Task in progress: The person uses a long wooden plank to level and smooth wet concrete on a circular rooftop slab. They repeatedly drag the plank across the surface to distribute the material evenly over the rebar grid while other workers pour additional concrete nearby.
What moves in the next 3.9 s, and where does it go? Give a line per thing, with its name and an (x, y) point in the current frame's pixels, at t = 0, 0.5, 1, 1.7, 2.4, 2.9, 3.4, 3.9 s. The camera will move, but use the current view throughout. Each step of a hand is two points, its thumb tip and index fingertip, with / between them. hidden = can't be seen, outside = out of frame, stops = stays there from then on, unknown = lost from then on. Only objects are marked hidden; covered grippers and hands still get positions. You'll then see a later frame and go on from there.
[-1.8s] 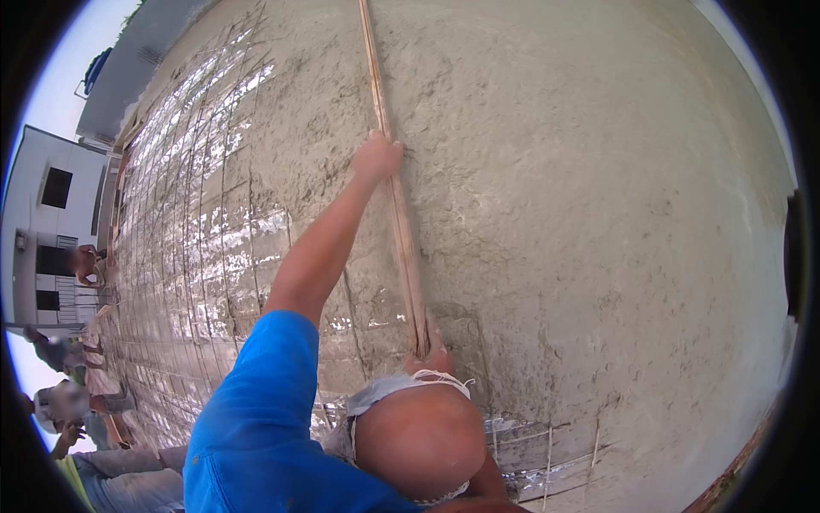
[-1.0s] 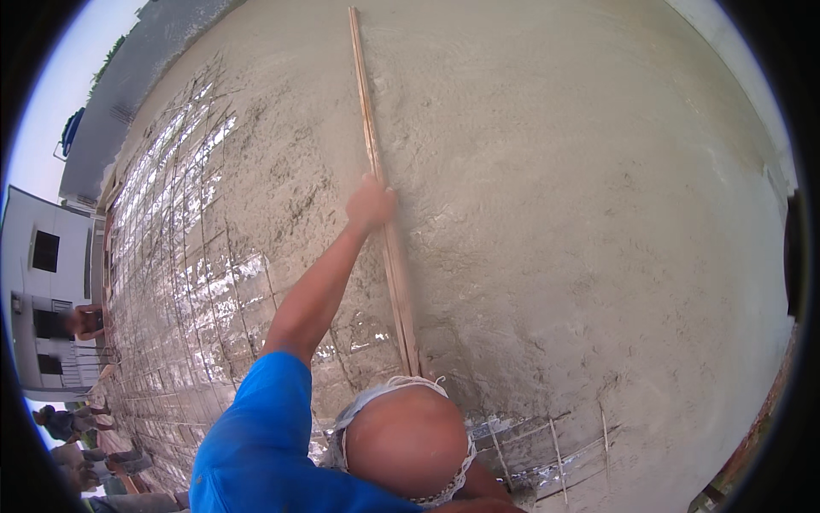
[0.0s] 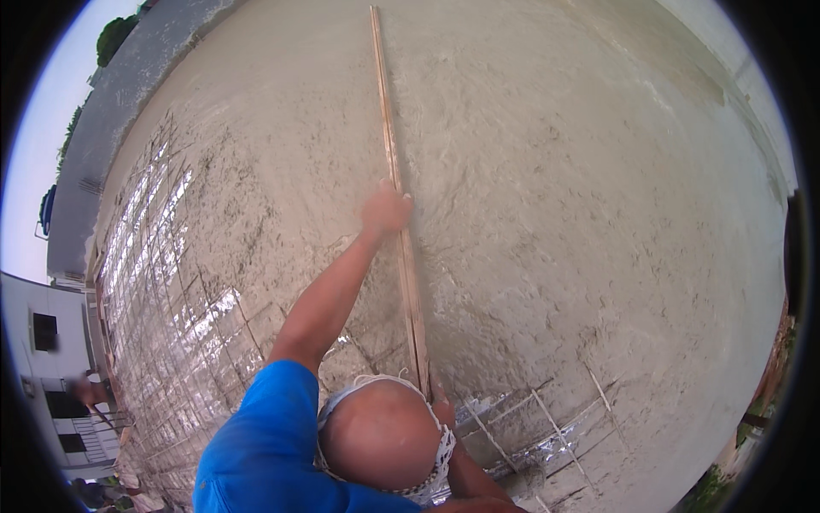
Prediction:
long wooden plank: (396, 186) (300, 159) (294, 150) (321, 151) (375, 133) (403, 127) (428, 116) (456, 115)
left hand: (412, 195)/(391, 191) (309, 159)/(295, 164) (304, 146)/(294, 150) (334, 150)/(320, 151) (387, 139)/(370, 135) (410, 131)/(393, 125) (434, 122)/(415, 117) (460, 122)/(442, 115)
right hand: (411, 400)/(433, 376) (371, 351)/(387, 311) (342, 306)/(358, 275) (359, 332)/(375, 292) (376, 333)/(402, 305) (383, 322)/(412, 294) (391, 309)/(422, 285) (405, 307)/(438, 283)

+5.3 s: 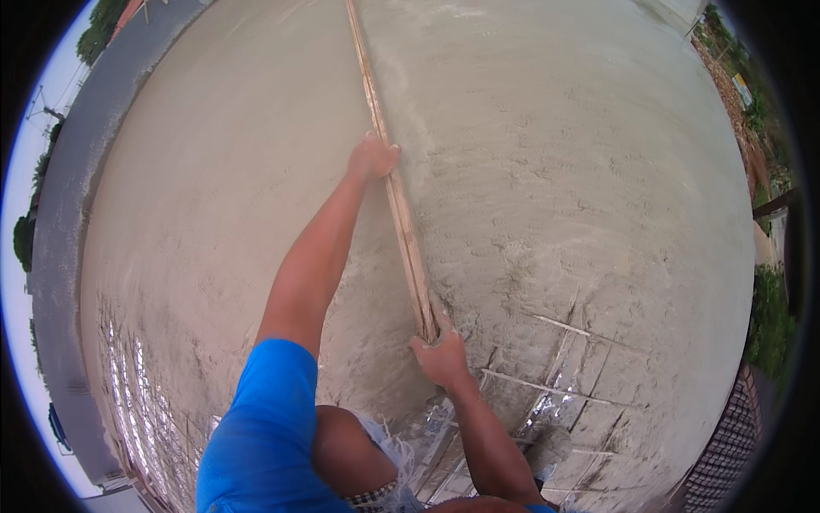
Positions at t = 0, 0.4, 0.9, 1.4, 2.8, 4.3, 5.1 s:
long wooden plank: (383, 141) (425, 143) (464, 144) (492, 157) (577, 190) (635, 267) (623, 277)
left hand: (396, 145)/(372, 143) (436, 147)/(410, 141) (471, 153)/(447, 141) (498, 162)/(476, 149) (579, 198)/(561, 177) (631, 282)/(625, 253) (626, 296)/(615, 269)
right hand: (415, 338)/(436, 295) (438, 334)/(459, 302) (455, 337)/(478, 309) (461, 344)/(488, 312) (497, 357)/(523, 338) (501, 387)/(526, 379) (425, 365)/(450, 355)

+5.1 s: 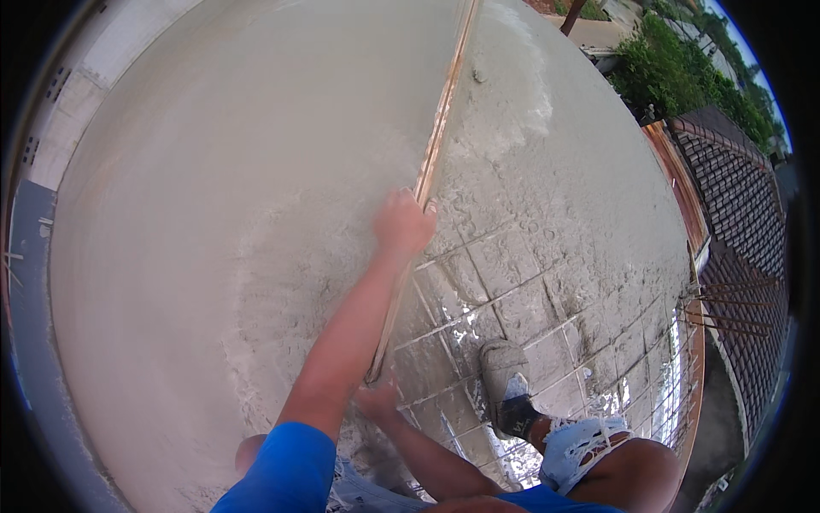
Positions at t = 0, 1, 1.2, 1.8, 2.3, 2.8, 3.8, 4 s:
long wooden plank: (423, 192) (570, 88) (593, 113) (589, 151) (577, 156) (537, 156) (343, 237) (292, 249)
left hand: (428, 207)/(404, 197) (489, 182)/(468, 138) (366, 251)/(350, 217) (233, 332)/(221, 312) (234, 359)/(219, 339) (251, 383)/(232, 360) (262, 430)/(243, 409) (282, 431)/(261, 405)
right hand: (347, 383)/(360, 361) (562, 71)/(573, 75) (589, 102)/(599, 101) (587, 151)/(592, 147) (572, 156)/(578, 147) (553, 185)/(557, 172) (458, 284)/(450, 264) (406, 274)/(395, 256)

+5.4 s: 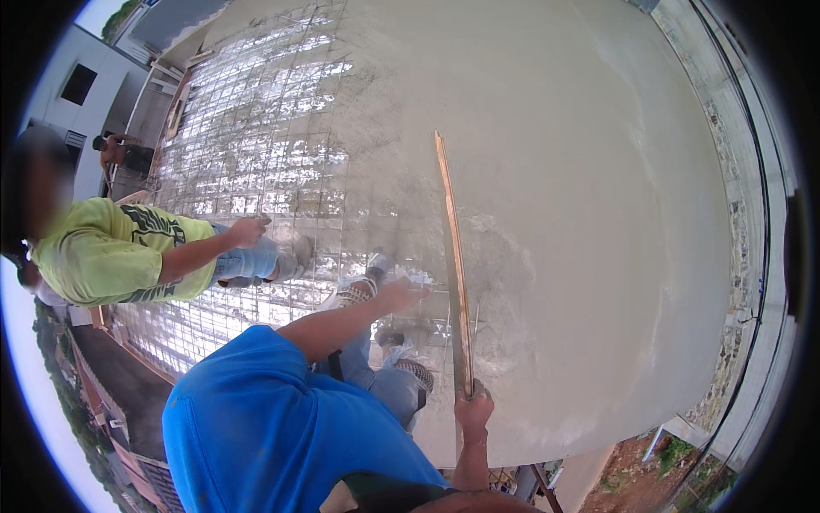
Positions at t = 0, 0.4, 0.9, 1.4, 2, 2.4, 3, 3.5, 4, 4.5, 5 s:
long wooden plank: (459, 289) (379, 228) (368, 158) (381, 122) (393, 124) (401, 120) (441, 135) (502, 169) (462, 142) (332, 91) (280, 18)
left hand: (431, 292)/(408, 283) (396, 232)/(381, 229) (372, 155)/(363, 157) (378, 116)/(370, 119) (392, 120)/(384, 118) (402, 119)/(395, 118) (446, 136)/(437, 130) (505, 171)/(498, 164) (471, 148)/(461, 149) (344, 98)/(341, 104) (251, 59)/(257, 68)
right hand: (461, 391)/(474, 379) (404, 310)/(412, 294) (422, 284)/(437, 264) (391, 235)/(400, 226) (388, 199)/(396, 189) (395, 201)/(404, 191) (418, 219)/(430, 209) (443, 256)/(462, 252) (467, 286)/(481, 262) (389, 169)/(394, 143) (320, 31)/(319, 21)

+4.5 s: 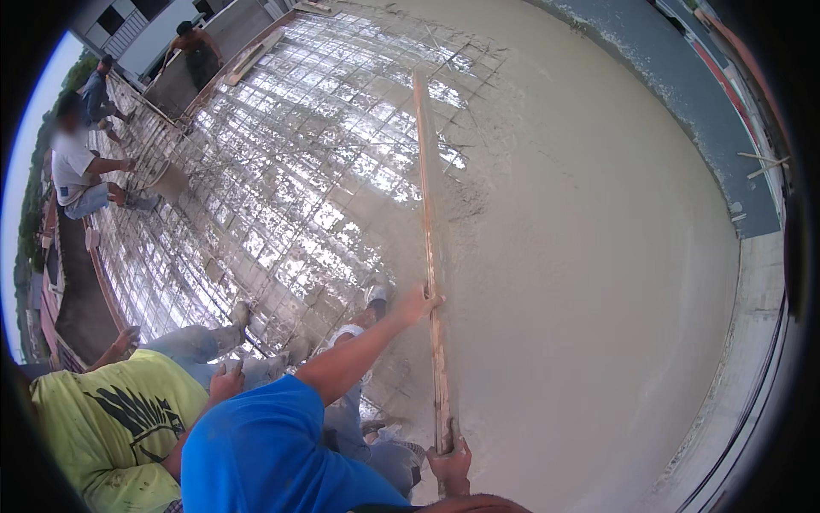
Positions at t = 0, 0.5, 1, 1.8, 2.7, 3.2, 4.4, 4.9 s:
long wooden plank: (434, 276) (438, 85) (438, 39) outside (292, 57) (287, 70) (240, 68) hidden
left hand: (443, 297)/(434, 288) (363, 129)/(362, 136) (252, 213)/(248, 226) (323, 77)/(324, 86) outside outside (366, 19)/(371, 25) outside
right hand: (434, 449)/(456, 421) (482, 193)/(489, 161) (496, 76)/(495, 69) outside (353, 1)/(345, 4) (346, 19)/(341, 22) (251, 68)/(251, 71) (186, 200)/(189, 198)

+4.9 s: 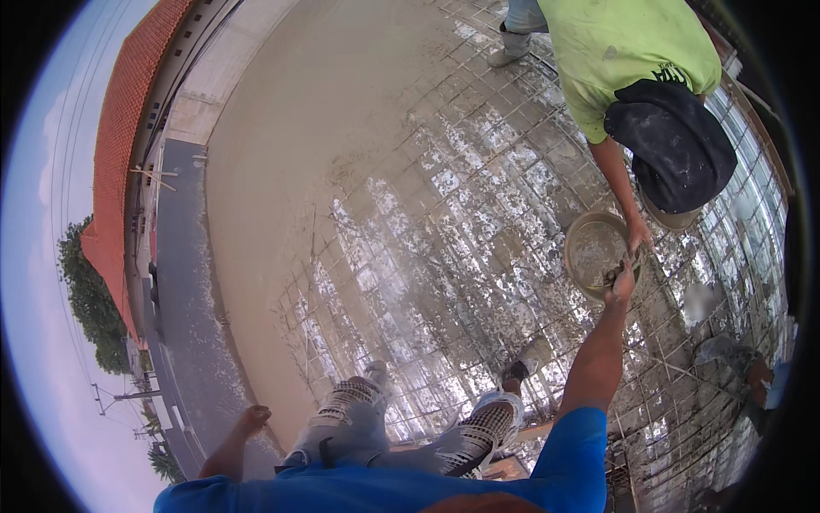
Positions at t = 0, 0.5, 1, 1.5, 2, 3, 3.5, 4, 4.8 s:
cement-coated orange bucket: (601, 254) (574, 290) (496, 252) (396, 133) (372, 89) (329, 70) (334, 74) (326, 66) (355, 84)
left hand: (271, 412)/(269, 409) (325, 457)/(325, 458) (253, 236)/(256, 233) (345, 119)/(353, 102) (281, 26)/(283, 39) (296, 45)/(295, 52) (297, 54)/(295, 59) (290, 49)/(292, 56) (334, 72)/(338, 76)
right hand: (626, 257)/(619, 258) (575, 267)/(574, 274) (481, 208)/(487, 221) (350, 108)/(362, 119) (412, 68)/(409, 81) (343, 50)/(342, 60) (341, 51)/(343, 59) (321, 42)/(332, 44) (359, 76)/(365, 87)

